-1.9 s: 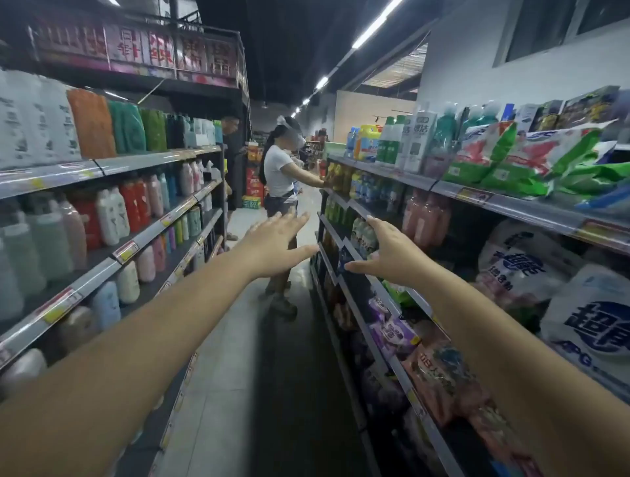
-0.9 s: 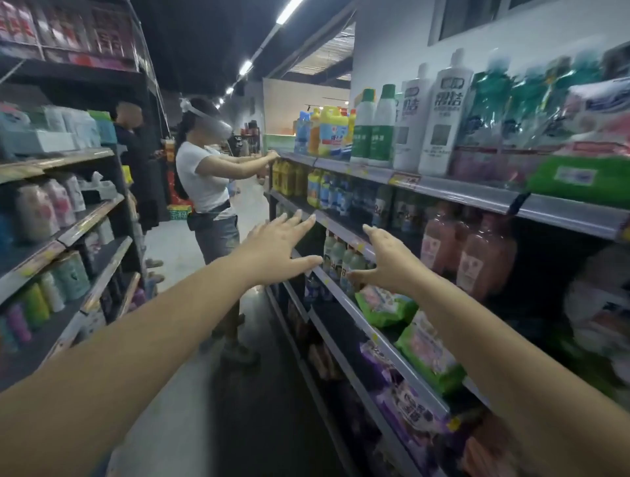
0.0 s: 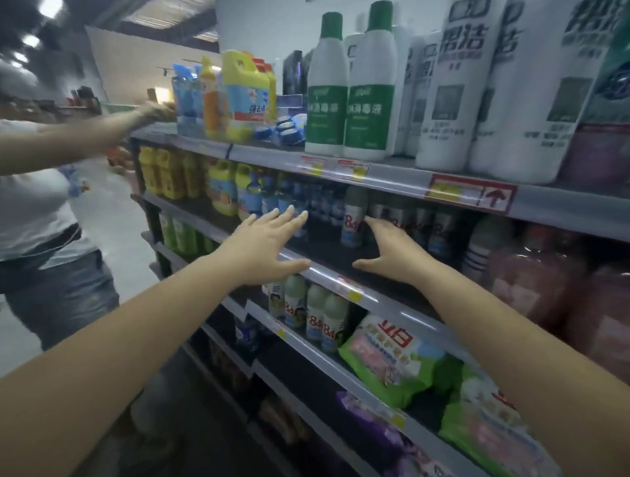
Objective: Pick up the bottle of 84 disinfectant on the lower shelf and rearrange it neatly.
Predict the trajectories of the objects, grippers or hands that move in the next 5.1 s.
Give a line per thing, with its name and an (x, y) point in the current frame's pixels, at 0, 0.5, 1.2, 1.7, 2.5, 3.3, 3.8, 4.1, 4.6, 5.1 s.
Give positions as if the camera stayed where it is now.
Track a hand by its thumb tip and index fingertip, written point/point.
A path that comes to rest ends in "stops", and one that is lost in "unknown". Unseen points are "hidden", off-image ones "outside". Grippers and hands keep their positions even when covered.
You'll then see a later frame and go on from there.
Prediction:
pale 84 disinfectant bottle with red cap: (317, 313) (317, 313) (317, 313) (317, 313) (317, 313) (315, 311) (299, 304) (298, 271) (343, 222) (372, 229)
left hand: (310, 258)/(309, 207) (324, 248)/(329, 213) (314, 267)/(330, 229) (281, 303)/(309, 272) (308, 299)/(316, 278) (323, 309)/(323, 291) (296, 314)/(310, 291) (289, 273)/(300, 249) (338, 231)/(353, 197) (370, 231)/(375, 208)
right hand: (350, 263)/(365, 212) (349, 251)/(366, 212) (326, 261)/(347, 227) (313, 294)/(321, 276) (327, 311)/(343, 295) (326, 311)/(334, 302) (315, 330)/(332, 308) (291, 300)/(296, 280) (333, 242)/(346, 223) (362, 236)/(380, 224)

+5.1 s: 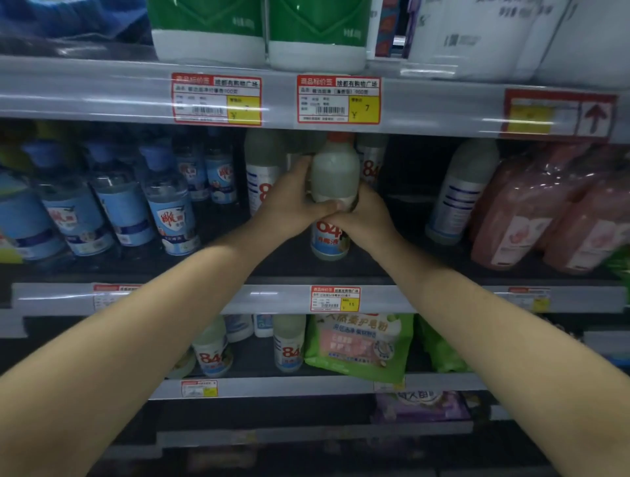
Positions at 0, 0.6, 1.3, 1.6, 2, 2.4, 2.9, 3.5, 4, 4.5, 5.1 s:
pale 84 disinfectant bottle with red cap: (333, 199) (323, 186) (310, 173) stops
pale 84 disinfectant bottle with red cap: (288, 341) (288, 341) (288, 341) (288, 341) (288, 341) (288, 341) (289, 339) (271, 352) (289, 314) (350, 229) (360, 208)
left hand: (344, 205)/(327, 162) (323, 200)/(313, 172) (298, 219)/(297, 189) (299, 224)/(301, 194) (287, 308)/(307, 274) (275, 346)/(277, 345) (286, 328)/(282, 310) (271, 373)/(273, 332) (294, 340)/(290, 276) (375, 271)/(349, 221) (372, 242)/(375, 200)
right hand: (316, 213)/(327, 185) (304, 229)/(324, 200) (293, 213)/(321, 190) (286, 230)/(310, 201) (315, 255)/(316, 240) (303, 343)/(307, 342) (279, 337)/(286, 317) (267, 370)/(266, 334) (270, 333)/(280, 281) (329, 215)/(348, 179) (339, 203)/(355, 153)

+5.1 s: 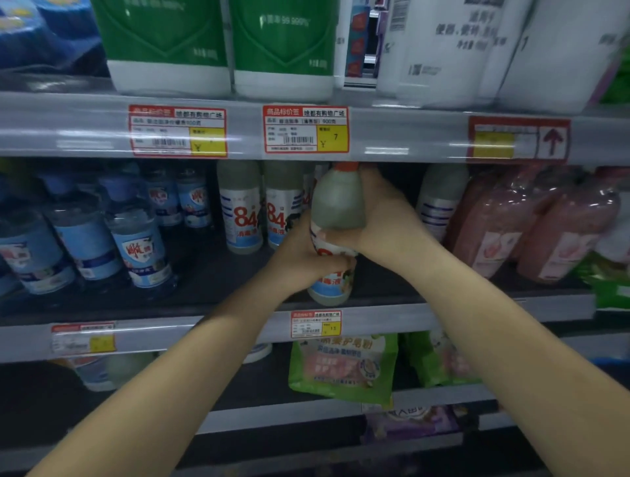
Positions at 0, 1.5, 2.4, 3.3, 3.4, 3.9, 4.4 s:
pale 84 disinfectant bottle with red cap: (336, 232) (324, 207) (334, 201) (329, 199) (328, 199) (330, 190) (334, 184)
left hand: (351, 265)/(351, 222) (319, 234)/(315, 205) (330, 238)/(326, 202) (331, 237)/(325, 203) (333, 236)/(327, 203) (320, 240)/(319, 203) (229, 353)/(238, 326)
right hand: (314, 228)/(328, 177) (311, 195)/(326, 188) (328, 184)/(338, 179) (316, 186)/(325, 176) (312, 189)/(326, 180) (311, 208)/(336, 198) (248, 336)/(235, 317)

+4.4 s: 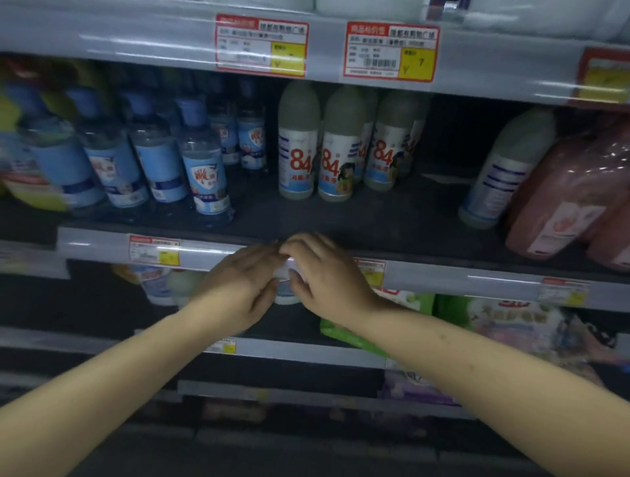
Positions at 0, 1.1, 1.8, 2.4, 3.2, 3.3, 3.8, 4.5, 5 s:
pale 84 disinfectant bottle with red cap: hidden (239, 302) (259, 310) (310, 178) (371, 171) (372, 171) (385, 162) (381, 150) (379, 146)
left hand: (275, 282)/(284, 262) (254, 303)/(240, 272) (278, 324)/(262, 289) (348, 151)/(311, 114) (407, 143)/(395, 128) (405, 130)/(394, 111) (394, 123)/(387, 113) (270, 156)/(290, 149) (195, 224)/(209, 218)
right hand: (294, 270)/(283, 251) (272, 322)/(268, 303) (278, 309)/(272, 299) (280, 241)/(308, 180) (370, 202)/(364, 170) (352, 199)/(360, 167) (360, 174)/(388, 154) (369, 184)/(389, 167) (232, 280)/(227, 269)

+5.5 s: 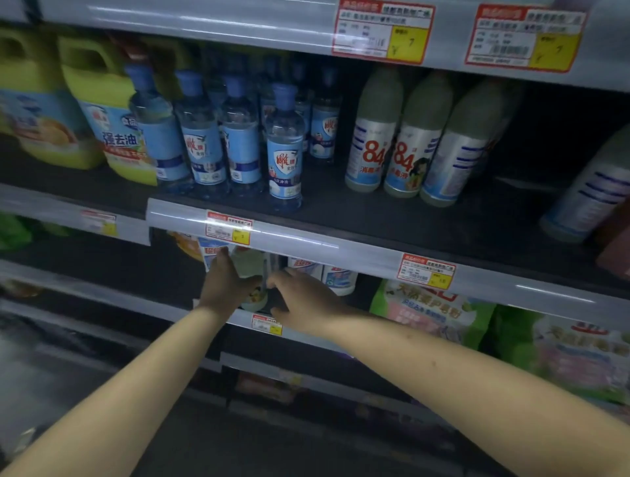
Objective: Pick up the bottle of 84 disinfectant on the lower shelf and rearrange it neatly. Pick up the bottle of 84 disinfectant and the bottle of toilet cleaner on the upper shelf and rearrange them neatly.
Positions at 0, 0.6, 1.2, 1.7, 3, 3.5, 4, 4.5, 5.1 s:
pale 84 disinfectant bottle with red cap: (250, 279) (263, 280) (295, 264) (392, 131) (380, 151) (373, 150) (365, 149) (366, 150) (365, 155)
pale 84 disinfectant bottle with red cap: (594, 192) (594, 192) (594, 192) (594, 192) (599, 185) (568, 182) (539, 180) (455, 175) (426, 170)
left hand: (263, 279)/(241, 255) (273, 281)/(263, 260) (308, 294)/(308, 240) (404, 172)/(416, 93) (407, 133)/(403, 112) unknown
right hand: (275, 305)/(272, 276) (289, 306)/(286, 285) (321, 266)/(309, 245) (392, 188)/(391, 138) (604, 141)/outside unknown

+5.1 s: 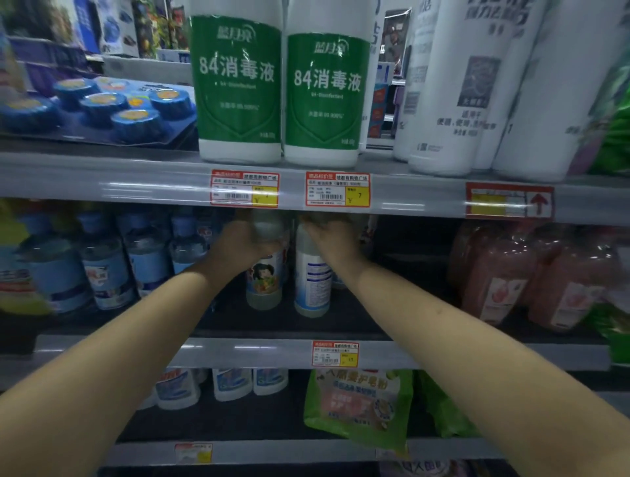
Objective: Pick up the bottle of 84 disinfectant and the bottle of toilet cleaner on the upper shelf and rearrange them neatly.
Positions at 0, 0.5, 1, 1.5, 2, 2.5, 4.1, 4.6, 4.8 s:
white and green 84 disinfectant bottle: (237, 64) (237, 64) (237, 64) (240, 51) (241, 18) outside outside outside outside
white toilet cleaner bottle: (461, 74) (461, 74) (461, 74) (461, 74) (461, 74) (461, 74) (466, 48) hidden hidden
left hand: (284, 242)/(279, 234) (314, 234)/(305, 226) (292, 53)/(282, 9) (271, 65)/(208, 24) (274, 39)/(233, 18) outside (514, 57)/(458, 40) unknown
right hand: (302, 218)/(305, 210) (291, 231)/(291, 209) (382, 83)/(395, 51) (348, 60)/(370, 21) (344, 12)/outside (316, 52)/(328, 2) (580, 37)/outside outside outside

